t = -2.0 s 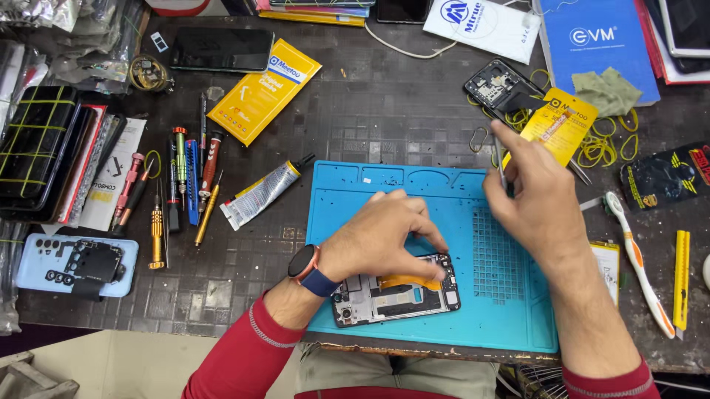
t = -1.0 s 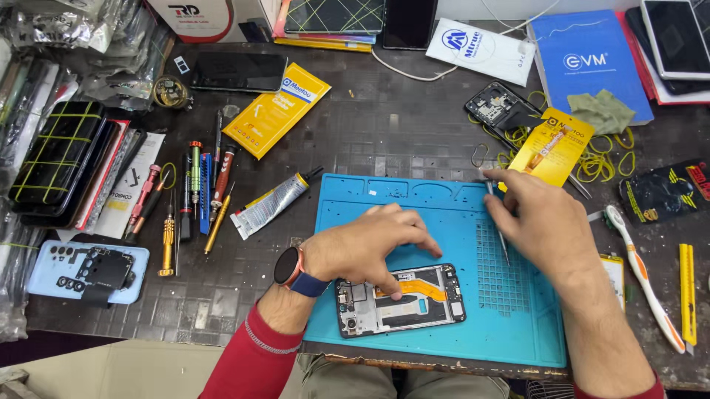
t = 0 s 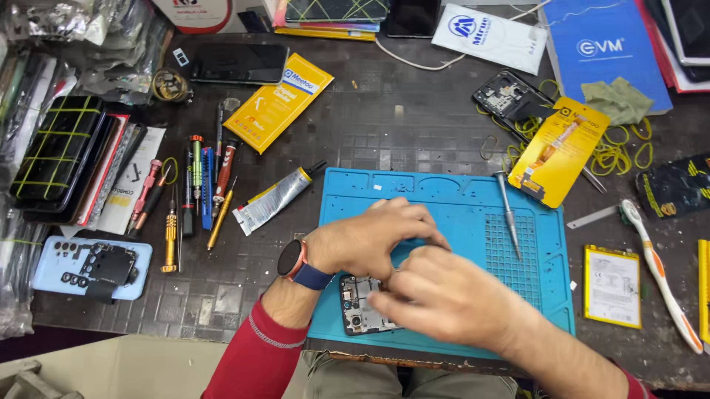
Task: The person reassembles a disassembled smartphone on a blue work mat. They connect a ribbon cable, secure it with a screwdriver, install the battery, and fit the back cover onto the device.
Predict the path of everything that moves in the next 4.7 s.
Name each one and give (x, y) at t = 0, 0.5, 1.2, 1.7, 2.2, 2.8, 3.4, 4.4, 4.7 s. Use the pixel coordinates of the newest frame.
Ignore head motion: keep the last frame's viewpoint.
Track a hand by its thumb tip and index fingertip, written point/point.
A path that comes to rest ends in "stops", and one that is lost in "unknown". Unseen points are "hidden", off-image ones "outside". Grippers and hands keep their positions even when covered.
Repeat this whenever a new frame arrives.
smartphone chassis with orange ribbon cable: (397, 300) (401, 297) (403, 297) (399, 300) (421, 297) (419, 274) (427, 259) (454, 242) (443, 185)
left hand: (400, 285)/(443, 250) (405, 279)/(443, 260) (405, 286)/(441, 260) (417, 289)/(437, 257) (435, 330)/(443, 255) (429, 307)/(446, 242) (444, 290)/(451, 213) (440, 242)/(454, 217) (422, 198)/(424, 183)
right hand: (396, 306)/(379, 298) (375, 327)/(356, 312) (388, 320)/(373, 304) (401, 315)/(395, 310) (458, 225)/(465, 212) (479, 200)/(484, 200) (455, 239)/(448, 224) (482, 200)/(451, 200) (523, 169)/(485, 187)

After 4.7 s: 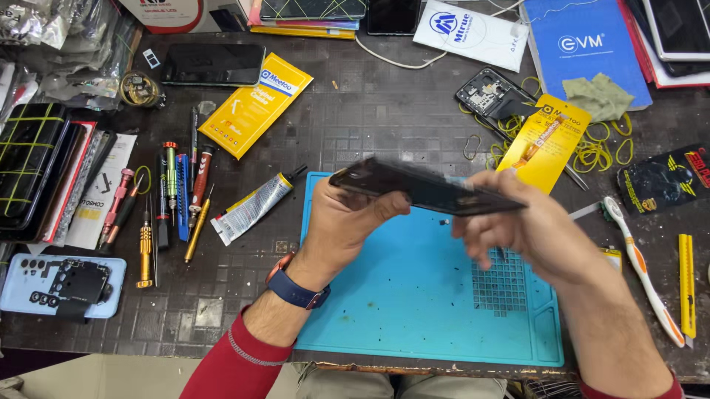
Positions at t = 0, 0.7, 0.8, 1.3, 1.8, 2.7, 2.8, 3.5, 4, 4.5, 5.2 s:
smartphone chassis with orange ribbon cable: (427, 187) (416, 186) (417, 189) (415, 189) (399, 176) (399, 171) (396, 169) (396, 167) (405, 166) (430, 189) (446, 193)
replacement display with yellow backing: (544, 145) (546, 142) (548, 143) (585, 119) (493, 159) (458, 181) (454, 186) (464, 182) (452, 184) (440, 189) (448, 189)
left hand: (405, 202)/(407, 186) (406, 184)/(410, 178) (409, 186)/(412, 180) (407, 185)/(410, 176) (387, 168)/(392, 162) (401, 179)/(396, 160) (401, 178)/(397, 159) (398, 176)/(392, 160) (412, 197)/(408, 166) (435, 232)/(429, 178) (431, 225)/(435, 190)
right hand: (507, 169)/(470, 188) (518, 167)/(593, 148) (515, 169)/(593, 142) (574, 132)/(581, 116) (496, 189)/(500, 145) (457, 218)/(479, 160) (451, 222)/(478, 162) (461, 215)/(497, 153) (443, 225)/(486, 157) (426, 230)/(465, 165) (425, 235)/(481, 171)

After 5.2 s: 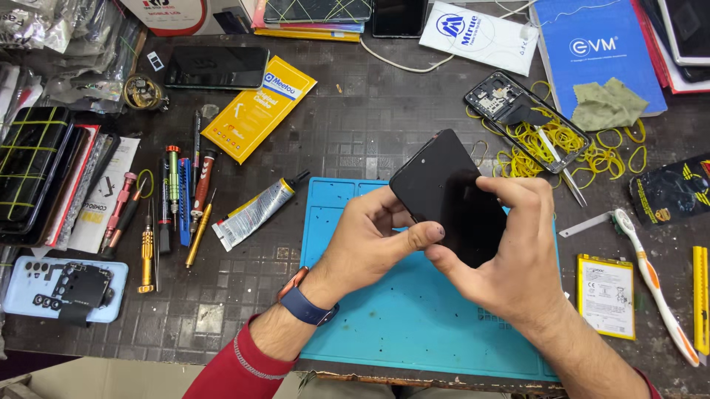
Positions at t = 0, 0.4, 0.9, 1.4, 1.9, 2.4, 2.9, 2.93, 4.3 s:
smartphone chassis with orange ribbon cable: (449, 201) (448, 211) (451, 222) (447, 220) (422, 190) (424, 179) (417, 225) (416, 232) (420, 285)
replacement display with yellow backing: (451, 198) (448, 211) (451, 222) (447, 220) (422, 190) (424, 179) (408, 225) (408, 232) hidden
left hand: (434, 233)/(439, 197) (424, 215)/(436, 204) (424, 213)/(440, 200) (417, 202)/(433, 189) (387, 184)/(405, 166) (388, 177)/(404, 168) (389, 187)/(417, 188) (394, 190)/(420, 192) (439, 234)/(476, 262)
right hand: (428, 243)/(486, 180) (500, 208)/(514, 176) (497, 199)/(489, 193) (485, 205)/(478, 193) (473, 245)/(465, 215) (475, 235)/(474, 213) (506, 239)/(479, 218) (501, 239)/(477, 218) (434, 271)/(442, 209)

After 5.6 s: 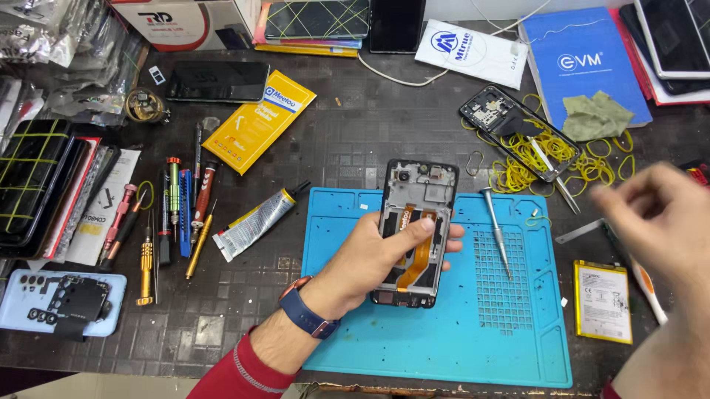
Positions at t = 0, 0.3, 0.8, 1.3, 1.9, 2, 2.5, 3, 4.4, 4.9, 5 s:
smartphone chassis with orange ribbon cable: (414, 234) (410, 229) (404, 232) (414, 238) (403, 231) (401, 229) (406, 234) (422, 247) (407, 311) stops
white battery with yellow edges: (602, 301) (602, 301) (609, 313) (497, 296) (410, 270) (411, 265) (407, 266) (418, 270) (390, 316) stops
left hand: (429, 220)/(449, 218) (426, 212)/(444, 212) (415, 208)/(443, 209) (424, 218)/(448, 220) (405, 208)/(439, 211) (405, 207)/(440, 214) (406, 213)/(443, 207) (416, 242)/(458, 230) (416, 306)/(436, 279) (422, 312)/(427, 286) (422, 311)/(425, 284)
right hand: (585, 205)/(607, 209) (580, 283)/(639, 258) (576, 311)/(652, 311) (494, 291)/(527, 262) (410, 311)/(448, 252) (411, 308)/(451, 247) (409, 305)/(442, 252) (420, 293)/(456, 258) (524, 283)/(539, 271) (450, 254)/(445, 239) (452, 252)/(448, 243)

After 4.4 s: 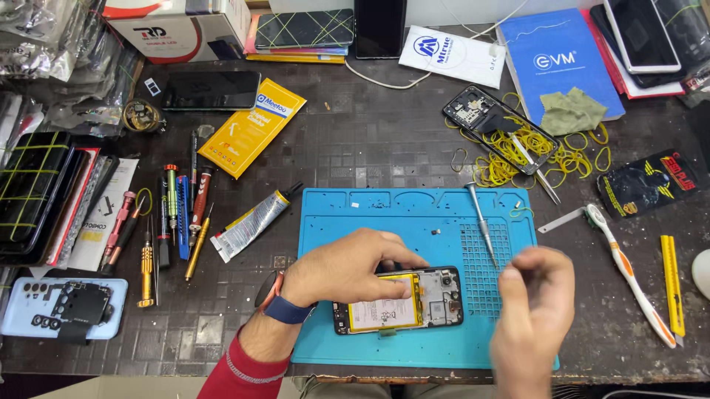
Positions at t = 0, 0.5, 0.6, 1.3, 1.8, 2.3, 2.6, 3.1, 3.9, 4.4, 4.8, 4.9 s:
tiny black camera module: (435, 232) (439, 232) hidden hidden hidden (419, 284) stops
left hand: (406, 295)/(425, 269) (412, 299)/(417, 275) (412, 298)/(415, 274) (405, 290)/(405, 272) (402, 291)/(405, 274) (403, 288)/(403, 272) stops
right hand: (507, 267)/(521, 255) (438, 245)/(433, 230) (439, 243)/(435, 234) (447, 238)/(445, 219) (440, 254)/(434, 242) (431, 291)/(424, 286) (427, 295)/(424, 288) (429, 291)/(424, 281) (427, 291)/(424, 283) (428, 289)/(425, 278) stops

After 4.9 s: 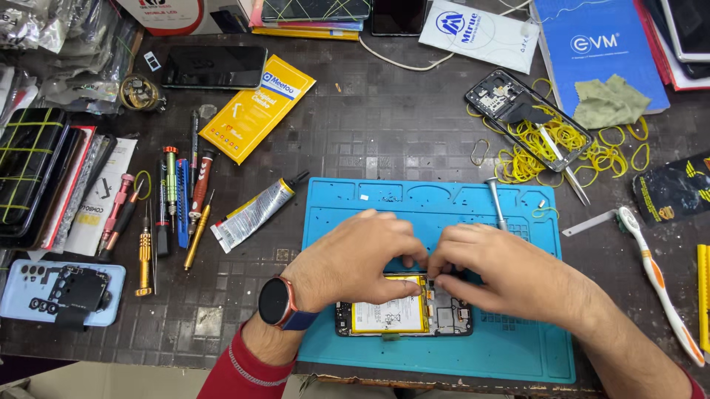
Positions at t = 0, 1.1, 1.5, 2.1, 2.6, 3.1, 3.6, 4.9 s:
black phone back frame: (529, 120) (529, 120) (529, 120) (527, 120) (529, 120) (541, 108) (522, 103) (691, 101)
left hand: (412, 291)/(410, 268) (320, 155)/(299, 132) (257, 117)/(244, 114) (331, 152)/(321, 147) (331, 152)/(320, 145) (334, 153)/(324, 147) (343, 159)/(335, 153) (359, 180)/(354, 172)
right hand: (441, 286)/(438, 274) (558, 153)/(565, 150) (647, 107)/(653, 106) (538, 166)/(546, 152) (552, 154)/(566, 150) (595, 131)/(603, 137) (604, 134)/(610, 137) (635, 134)/(622, 122)

